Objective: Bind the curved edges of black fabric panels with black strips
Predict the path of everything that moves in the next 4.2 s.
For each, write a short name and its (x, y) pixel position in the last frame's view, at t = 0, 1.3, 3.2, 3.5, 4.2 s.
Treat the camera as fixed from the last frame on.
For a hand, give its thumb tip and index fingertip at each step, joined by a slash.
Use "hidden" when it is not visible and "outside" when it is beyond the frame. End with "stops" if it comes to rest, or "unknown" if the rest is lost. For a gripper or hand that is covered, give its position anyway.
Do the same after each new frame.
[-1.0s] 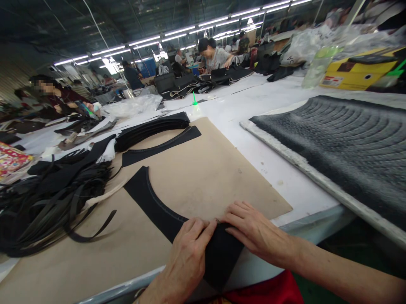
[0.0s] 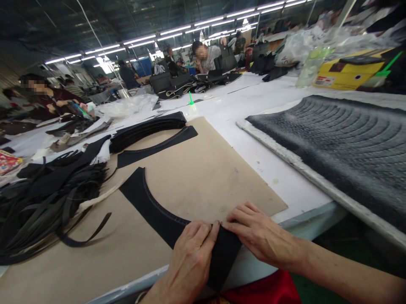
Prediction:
curved black fabric panel: (173, 230) hidden (152, 146) (156, 143) (207, 129)

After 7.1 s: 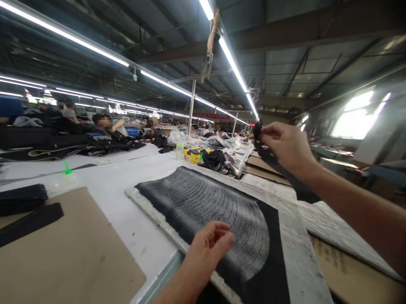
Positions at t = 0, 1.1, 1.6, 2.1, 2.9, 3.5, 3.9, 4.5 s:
curved black fabric panel: (285, 171) outside outside stops
right hand: (250, 139)/(247, 138) outside unknown

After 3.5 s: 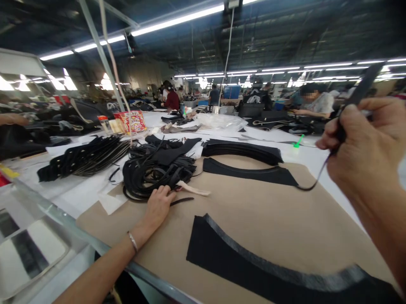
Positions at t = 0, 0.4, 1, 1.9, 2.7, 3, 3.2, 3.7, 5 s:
thin black binding strip: (324, 166) (292, 209) outside (293, 285) (286, 280) (286, 279) (285, 279) (285, 284) (295, 284)
left hand: (174, 197)/(178, 198) (210, 195)/(212, 187) (272, 301)/outside (272, 271)/(274, 275) (268, 266)/(271, 273) (267, 265)/(269, 272) (268, 263)/(271, 272) (266, 264)/(270, 273) (275, 294)/(313, 291)
right hand: (345, 111)/(357, 109) (310, 213)/(308, 215) outside (318, 292)/outside (307, 282)/(316, 300) (306, 281)/(313, 298) (306, 280)/(312, 296) (306, 281)/(312, 296) (354, 298)/(356, 299)

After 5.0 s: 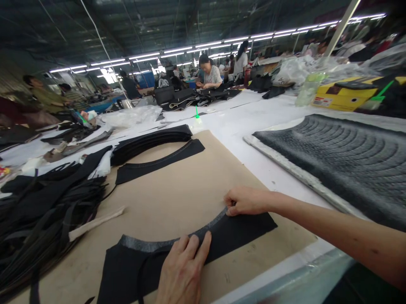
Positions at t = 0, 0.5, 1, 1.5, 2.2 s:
thin black binding strip: (199, 237) (200, 235) (200, 236) (200, 234) (171, 249)
left hand: (187, 261)/(209, 232) (191, 255)/(211, 232) (200, 249)/(212, 232) (200, 251)/(214, 232) (152, 261)/(157, 247)
right hand: (230, 215)/(232, 213) (231, 211)/(235, 203) (240, 197)/(236, 199) (237, 197)/(237, 193) (188, 254)/(174, 253)

